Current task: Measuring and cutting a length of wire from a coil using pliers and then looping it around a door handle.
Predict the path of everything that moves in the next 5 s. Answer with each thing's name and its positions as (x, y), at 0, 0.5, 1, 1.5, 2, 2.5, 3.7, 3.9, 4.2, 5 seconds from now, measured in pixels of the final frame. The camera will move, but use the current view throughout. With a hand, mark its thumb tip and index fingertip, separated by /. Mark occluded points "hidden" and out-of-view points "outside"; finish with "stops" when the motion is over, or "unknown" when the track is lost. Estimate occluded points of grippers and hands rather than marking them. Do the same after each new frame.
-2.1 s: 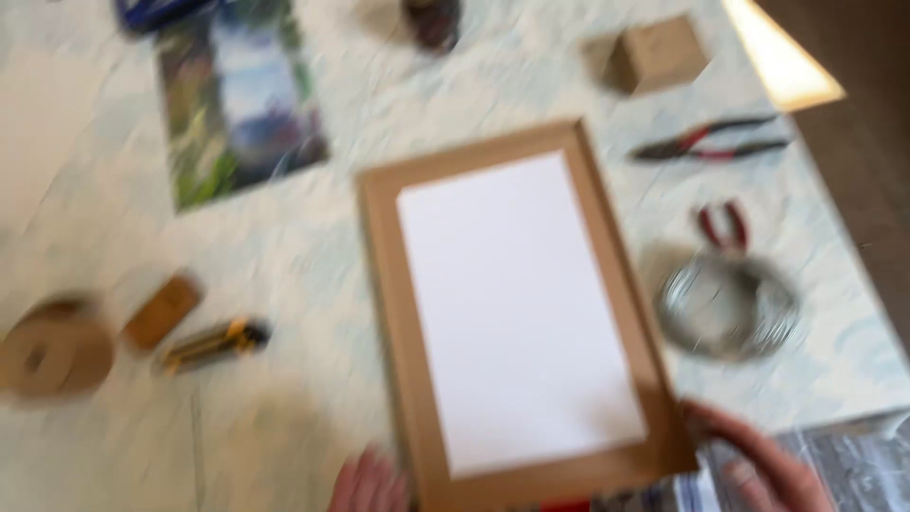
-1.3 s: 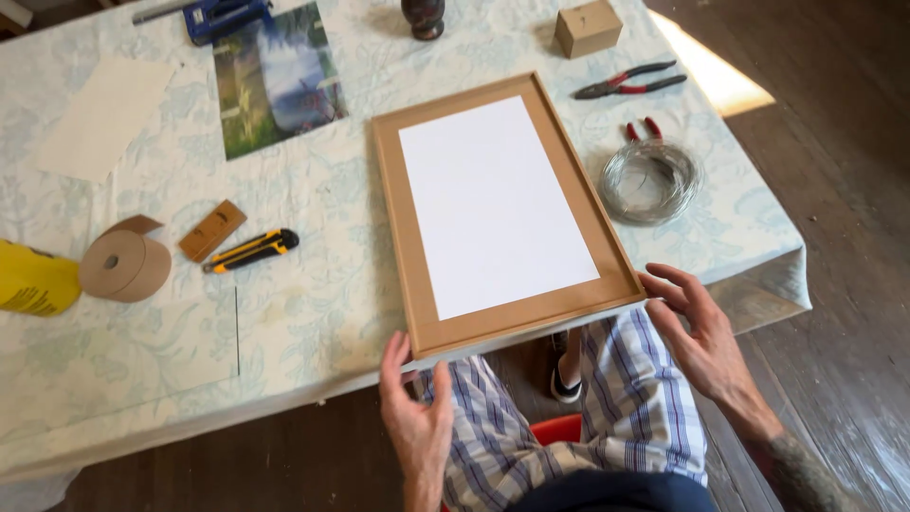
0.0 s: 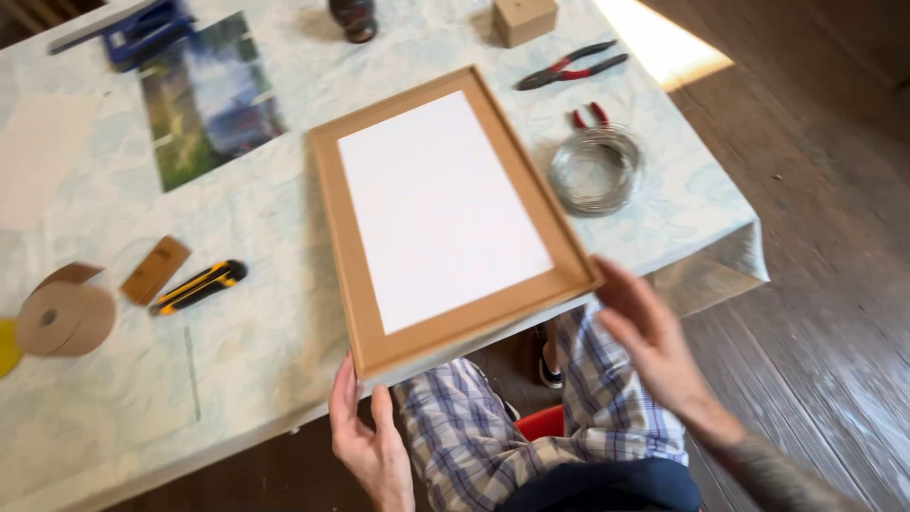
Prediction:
coil of silver wire: (596, 171) (596, 171) (621, 153) (567, 242) (583, 255) (577, 258) (517, 235) (519, 240) (520, 240) (520, 248)
left hand: (381, 387)/(342, 363) (419, 353)/(368, 322) (506, 295)/(477, 246) (518, 246)/(533, 231) (544, 271)/(558, 247) (537, 267)/(569, 283) (572, 282)/(558, 260) (564, 282)/(561, 260) (557, 276)/(560, 260) (559, 289)/(558, 271)
right hand: (600, 314)/(600, 258) (603, 235)/(583, 194) (677, 144)/(645, 115) (635, 222)/(588, 202) (629, 209)/(598, 195) (630, 195)/(588, 201) (585, 282)/(589, 272) (598, 276)/(597, 269) (615, 252)/(609, 246) (588, 278)/(596, 266)

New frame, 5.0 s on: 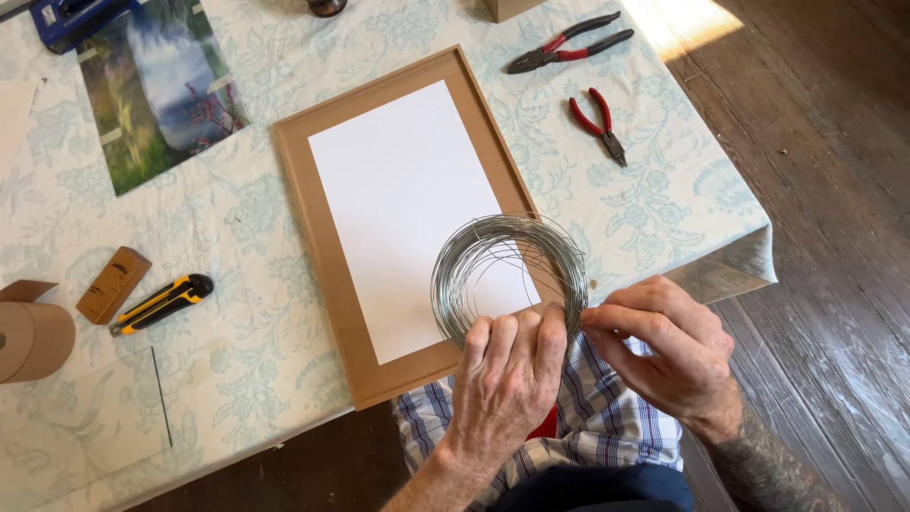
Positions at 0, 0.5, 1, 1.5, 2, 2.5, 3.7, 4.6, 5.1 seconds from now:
coil of silver wire: (509, 282) (519, 314) (522, 390) (533, 407) (554, 413) (468, 319) (455, 297) (462, 297) (479, 302)
left hand: (552, 326)/(551, 307) (550, 366)/(549, 354) (545, 438)/(545, 429) (538, 448)/(553, 452) (557, 461)/(558, 462) (399, 317)/(429, 346) (407, 321)/(433, 336) (409, 326)/(434, 329) (385, 314)/(427, 348)
right hand: (585, 323)/(594, 312) (605, 329)/(585, 314) (545, 352)/(559, 347) (565, 344)/(552, 346) (572, 319)/(554, 320) (574, 311)/(548, 316) (597, 322)/(554, 290) (585, 347)/(573, 300) (550, 346)/(552, 298)

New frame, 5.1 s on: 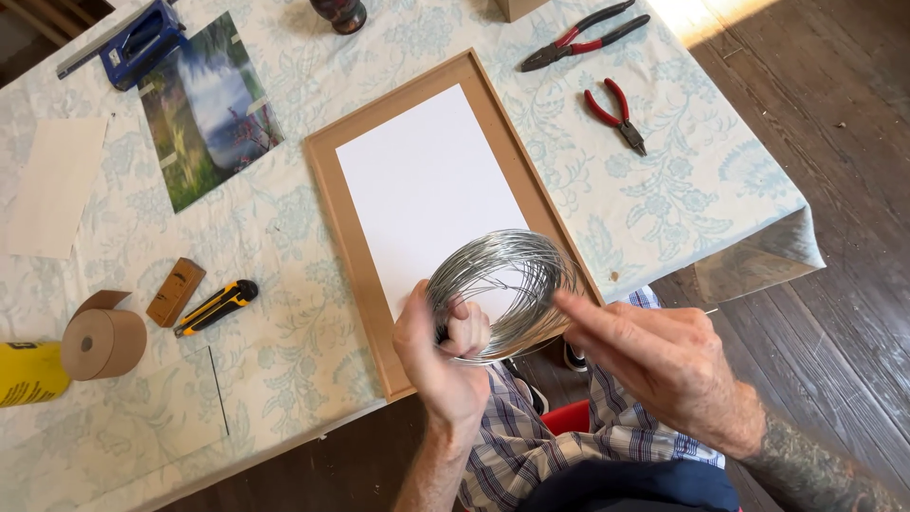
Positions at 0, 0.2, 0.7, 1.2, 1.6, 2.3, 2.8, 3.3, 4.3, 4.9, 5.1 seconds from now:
coil of silver wire: (498, 294) (500, 287) (512, 295) (501, 292) (513, 295) (520, 298) (487, 372) (487, 306) (518, 291) (528, 288) (531, 285)
left hand: (409, 309)/(451, 341) (433, 296)/(462, 332) (437, 313)/(472, 344) (425, 313)/(457, 343) (430, 311)/(460, 338) (430, 322)/(462, 314) (388, 375)/(423, 377) (384, 284)/(420, 325) (429, 303)/(472, 345) (433, 294)/(478, 341) (444, 289)/(485, 337)
right hand: (570, 336)/(568, 288) (566, 335)/(558, 299) (558, 331)/(559, 299) (587, 332)/(580, 304) (568, 329)/(565, 310) (572, 349)/(567, 309) (636, 422)/(607, 390) (618, 415)/(593, 366) (569, 302)/(564, 288) (571, 282)/(573, 261) (574, 279)/(574, 251)

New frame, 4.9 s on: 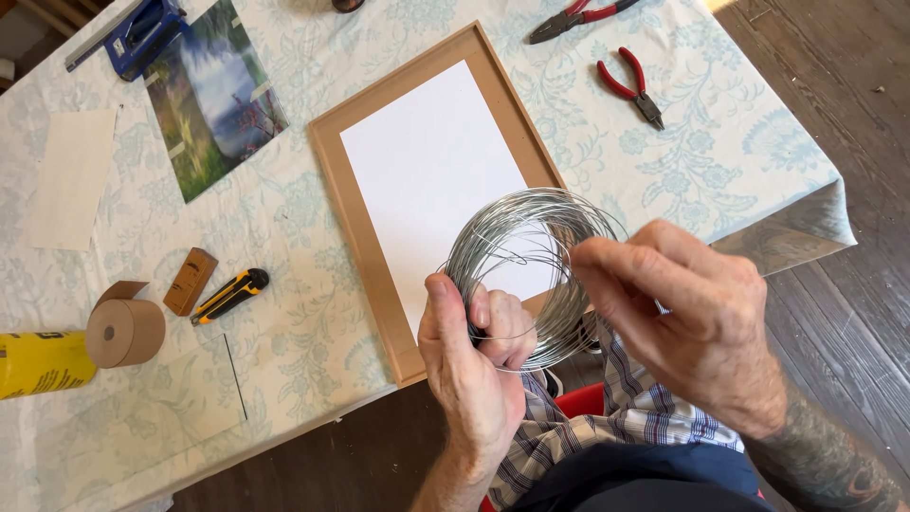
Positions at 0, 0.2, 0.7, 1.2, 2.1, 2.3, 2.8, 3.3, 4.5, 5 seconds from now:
coil of silver wire: (532, 277) (535, 275) (530, 266) (542, 270) (534, 265) (545, 265) (546, 270) (554, 268) (576, 351) (562, 377)
left hand: (434, 285)/(482, 332) (446, 280)/(490, 328) (435, 276)/(481, 320) (455, 279)/(496, 323) (430, 271)/(475, 317) (442, 272)/(487, 319) (444, 274)/(488, 319) (445, 276)/(488, 327) (485, 310)/(523, 335) (479, 323)/(495, 346)
right hand: (577, 271)/(579, 249) (580, 268)/(580, 238) (604, 293)/(610, 248) (599, 267)/(599, 237) (658, 284)/(646, 259) (644, 269)/(637, 258) (600, 290)/(599, 252) (659, 287)/(646, 280) (545, 255)/(539, 258) (541, 319)/(501, 265)

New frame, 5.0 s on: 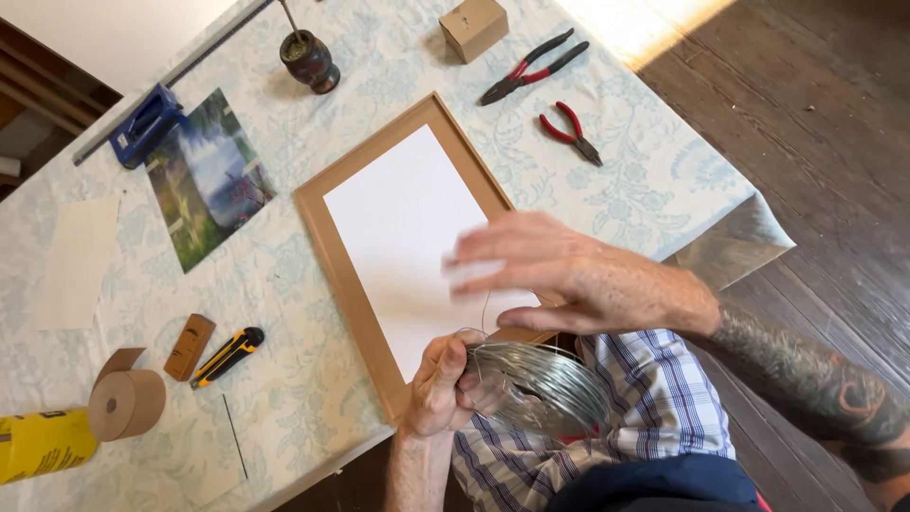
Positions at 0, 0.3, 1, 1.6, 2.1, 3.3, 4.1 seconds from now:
coil of silver wire: (535, 387) (523, 406) (469, 327) (491, 348) (452, 313) (503, 338) (485, 333)
left hand: (455, 345)/(473, 365) (439, 366)/(462, 393) (370, 306)/(400, 353) (397, 311)/(425, 345) (359, 298)/(385, 334) (423, 306)/(440, 345) (405, 297)/(423, 337)
right hand: (503, 331)/(461, 287) (506, 245)/(488, 241) (544, 265)/(508, 237) (526, 345)/(526, 333) (512, 286)/(507, 268) (478, 274)/(462, 279) (473, 292)/(466, 296)

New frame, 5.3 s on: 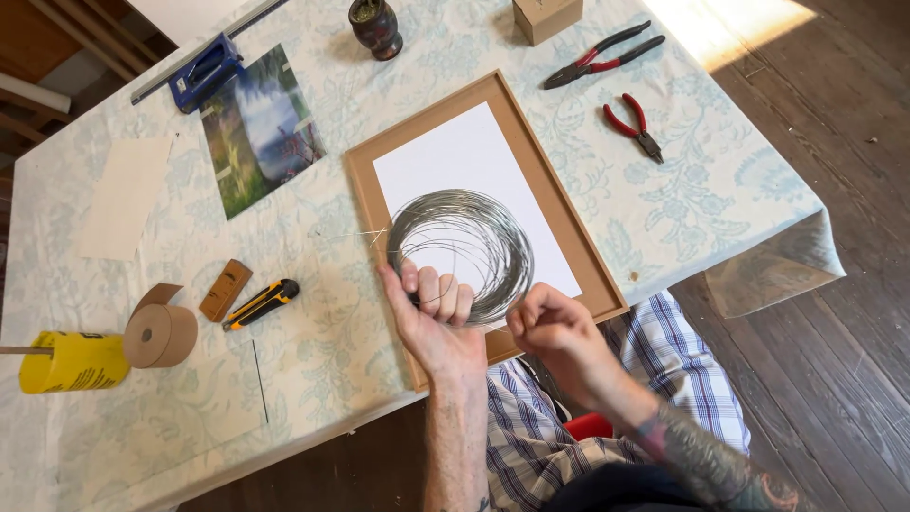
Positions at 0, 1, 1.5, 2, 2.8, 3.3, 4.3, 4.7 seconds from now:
coil of silver wire: (459, 257) (435, 254) (387, 247) (369, 272) (404, 413) (316, 362) (305, 326) (318, 329)
left hand: (381, 270)/(409, 291) (351, 264)/(385, 287) (307, 274)/(343, 292) (281, 294)/(323, 309) (323, 489)/(358, 464) (323, 418)/(320, 412) (318, 413)/(332, 364) (308, 380)/(293, 281)
right hand: (526, 325)/(527, 320) (522, 298)/(525, 306) (573, 290)/(564, 294) (515, 247)/(505, 252) (632, 269)/(607, 276) (524, 269)/(496, 249) (471, 264)/(439, 275) (495, 267)/(451, 271)

